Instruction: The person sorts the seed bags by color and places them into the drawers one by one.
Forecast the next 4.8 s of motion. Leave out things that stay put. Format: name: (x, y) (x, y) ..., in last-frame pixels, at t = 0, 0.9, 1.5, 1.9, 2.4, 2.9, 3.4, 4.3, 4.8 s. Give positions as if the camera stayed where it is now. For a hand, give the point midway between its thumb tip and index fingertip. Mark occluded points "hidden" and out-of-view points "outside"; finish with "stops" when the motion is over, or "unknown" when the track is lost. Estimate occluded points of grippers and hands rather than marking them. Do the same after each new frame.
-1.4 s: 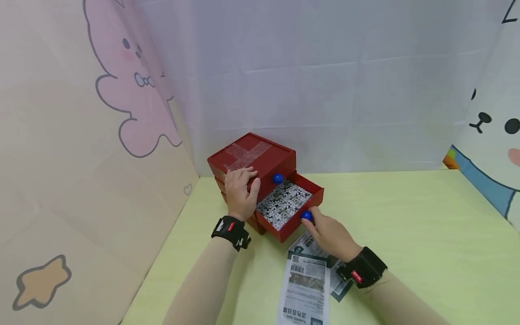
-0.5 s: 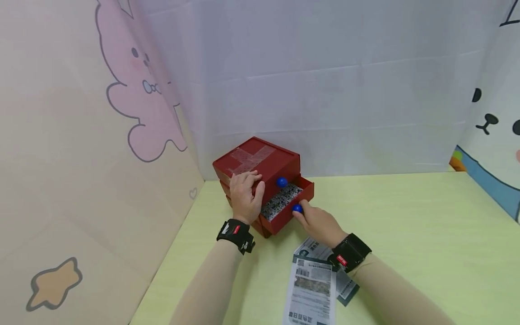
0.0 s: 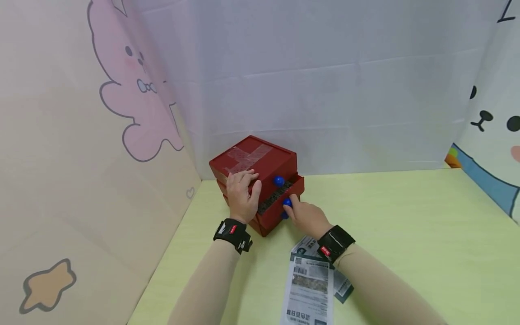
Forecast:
red drawer with blue knob: (273, 223) (273, 223) (273, 223) (273, 223) (273, 223) (275, 210) (273, 209) (277, 212) (281, 216)
right hand: (287, 208) (281, 203) (281, 203) (281, 203) (282, 210) (283, 217) (281, 217) (288, 219) (296, 223)

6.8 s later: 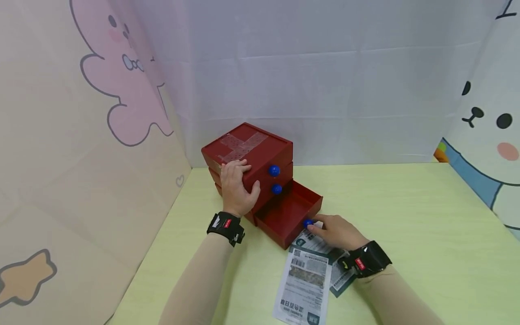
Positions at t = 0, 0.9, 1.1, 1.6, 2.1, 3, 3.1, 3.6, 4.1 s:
colorful flower seed packet: (328, 254) (339, 248) (340, 248) (351, 241) (360, 233) (372, 224) (373, 224) (372, 221) hidden
right hand: (308, 225) (321, 239) (321, 240) (339, 233) (351, 226) (362, 218) (363, 217) (368, 234) unknown

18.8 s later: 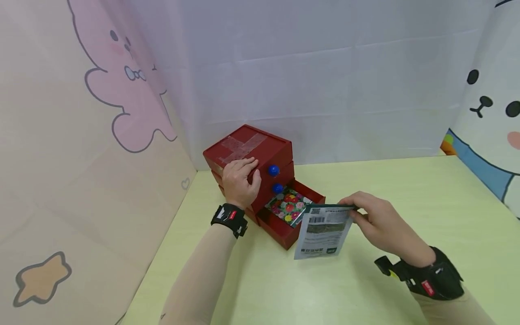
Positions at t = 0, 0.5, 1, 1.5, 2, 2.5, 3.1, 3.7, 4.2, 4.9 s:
colorful flower seed packet: (324, 231) (323, 222) (326, 223) (307, 210) (294, 208) (289, 212) (284, 215) stops
right hand: (344, 209) (347, 205) (348, 204) (331, 194) (311, 193) (301, 202) (298, 207) (292, 211) (286, 217) (287, 220)

